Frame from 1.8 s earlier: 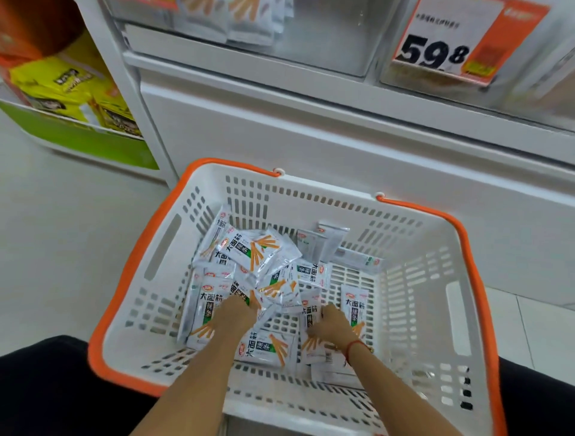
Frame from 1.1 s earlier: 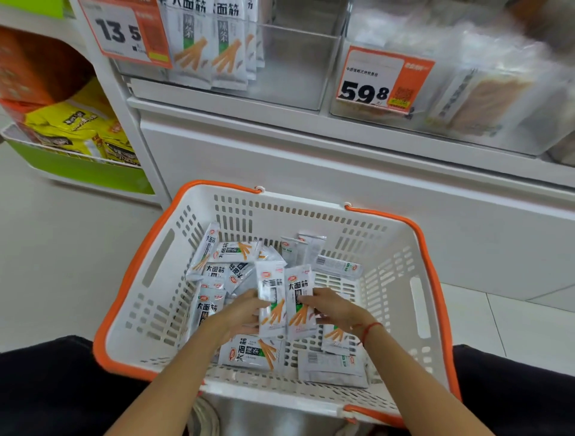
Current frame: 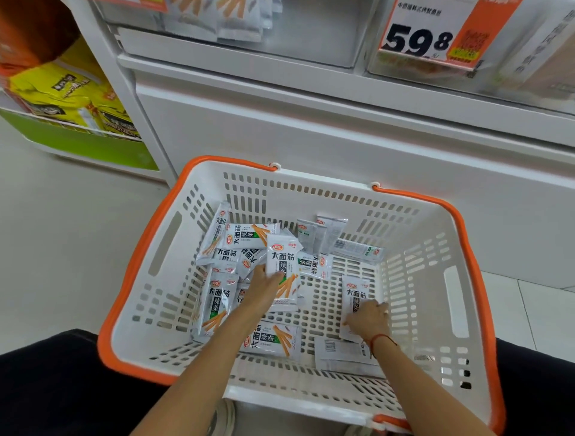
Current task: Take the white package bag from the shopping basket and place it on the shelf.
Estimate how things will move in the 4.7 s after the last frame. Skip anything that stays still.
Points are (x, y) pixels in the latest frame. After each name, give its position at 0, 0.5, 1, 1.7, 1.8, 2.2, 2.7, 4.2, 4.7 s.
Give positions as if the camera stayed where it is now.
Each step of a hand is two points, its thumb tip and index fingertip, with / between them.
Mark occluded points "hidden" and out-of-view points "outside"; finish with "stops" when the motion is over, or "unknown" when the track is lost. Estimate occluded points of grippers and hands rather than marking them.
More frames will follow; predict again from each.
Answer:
white snack packet: (284, 268) (272, 271) (264, 199) hidden hidden hidden hidden hidden hidden
white snack packet: (355, 306) (325, 277) (292, 198) outside outside outside outside (258, 49) (260, 55)
left hand: (282, 272)/(276, 266) (265, 273)/(265, 266) (262, 197)/(276, 195) outside outside outside outside outside outside
right hand: (355, 321)/(367, 311) (329, 280)/(328, 283) (293, 202)/(306, 192) outside outside outside outside outside outside

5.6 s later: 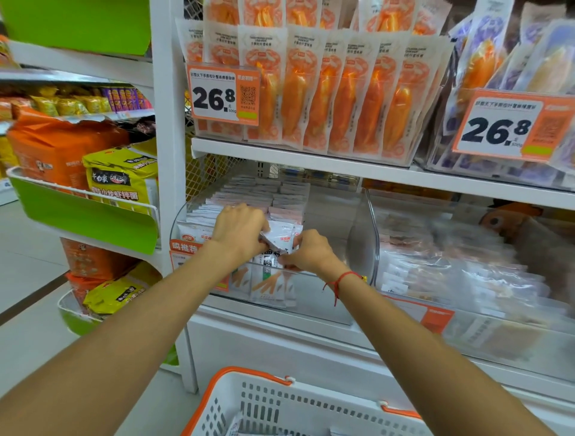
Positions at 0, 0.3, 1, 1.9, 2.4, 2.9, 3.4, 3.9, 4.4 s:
left hand: (269, 242)/(268, 222) (261, 240)/(265, 205) (270, 423)/(276, 419) outside outside outside outside outside outside
right hand: (277, 259)/(289, 254) (287, 258)/(301, 243) outside outside outside outside outside outside outside

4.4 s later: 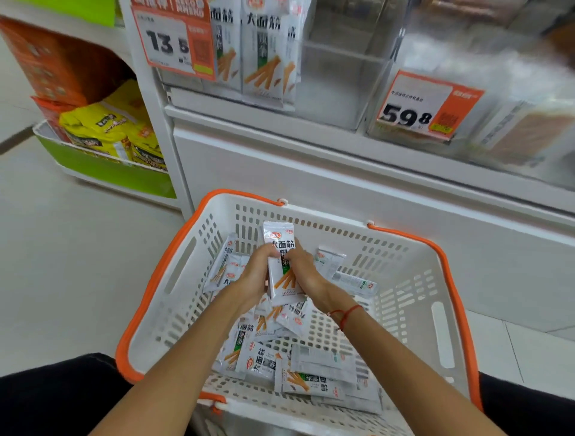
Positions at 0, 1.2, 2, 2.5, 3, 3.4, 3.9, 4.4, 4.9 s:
white snack packet: (283, 261) (337, 22) (331, 37) (328, 34) (329, 36) (328, 31) (322, 36) stops
left hand: (276, 253)/(291, 256) outside outside outside outside outside outside (298, 176)/(293, 187) (275, 303)/(282, 311)
right hand: (284, 252)/(273, 240) outside/(344, 3) (322, 31)/(340, 16) (330, 24)/outside (322, 50)/(327, 25) (325, 55)/(327, 32) outside/(354, 9) (355, 232)/(352, 238) (330, 343)/(327, 340)

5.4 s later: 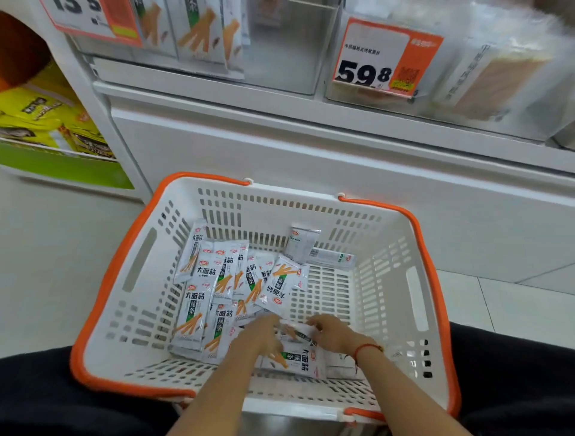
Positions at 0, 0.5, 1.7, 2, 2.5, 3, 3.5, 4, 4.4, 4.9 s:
white snack packet: (295, 333) (303, 293) (254, 291) (277, 290) (270, 284) (278, 278) (266, 273) hidden hidden hidden
white snack packet: (292, 360) (292, 360) (298, 305) (298, 291) (298, 288) (300, 297) (288, 289) (277, 280) (252, 284) (252, 279)
white snack packet: (341, 364) (341, 364) (341, 364) (341, 364) (341, 364) (341, 364) (328, 364) (327, 376) (316, 370) (310, 346)
left hand: (287, 346)/(281, 320) (291, 300)/(287, 299) (247, 294)/(254, 285) (273, 289)/(285, 292) (267, 285)/(273, 282) (283, 267)/(290, 281) (278, 274)/(273, 273) (275, 270)/(284, 267) (250, 266)/(250, 266) (254, 267)/(262, 274)
right hand: (311, 331)/(303, 324) (323, 277)/(322, 284) (300, 306)/(307, 309) (283, 284)/(287, 291) (301, 286)/(307, 278) (305, 280)/(298, 281) (329, 363)/(315, 350) (290, 368)/(315, 358) (323, 343)/(320, 352) (310, 349)/(307, 316)

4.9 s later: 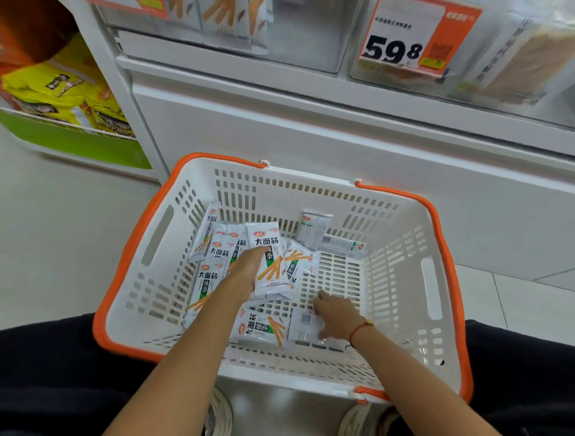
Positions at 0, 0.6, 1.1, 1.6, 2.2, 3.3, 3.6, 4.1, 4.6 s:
white snack packet: (268, 258) (263, 253) (275, 248) hidden hidden hidden hidden hidden hidden
white snack packet: (320, 329) (320, 250) (304, 244) (263, 243) (222, 234) hidden hidden hidden hidden
white snack packet: (262, 327) (262, 327) (262, 327) (262, 327) (263, 328) (288, 228) (292, 184) outside outside
left hand: (267, 249)/(274, 258) (260, 247)/(270, 255) (274, 237)/(284, 244) (259, 235)/(276, 240) (229, 235)/(237, 231) (285, 226)/(300, 224) (285, 184)/(305, 188) outside outside
right hand: (319, 333)/(317, 301) (328, 243)/(319, 231) (311, 250)/(323, 239) (274, 250)/(274, 235) (271, 320)/(271, 315) (290, 223)/(301, 215) (295, 192)/(282, 188) outside outside

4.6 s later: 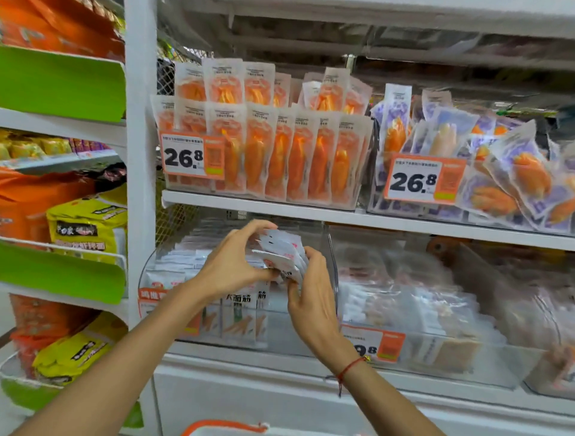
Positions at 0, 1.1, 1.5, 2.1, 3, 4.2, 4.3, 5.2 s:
left hand: (284, 271)/(280, 229) (284, 248)/(277, 225) (277, 248)/(285, 246) (279, 246)/(281, 238) (270, 295)/(281, 288) outside outside outside
right hand: (295, 279)/(295, 251) (282, 266)/(290, 257) (285, 268)/(306, 249) (279, 283)/(282, 259) (317, 331)/(304, 323) outside outside outside

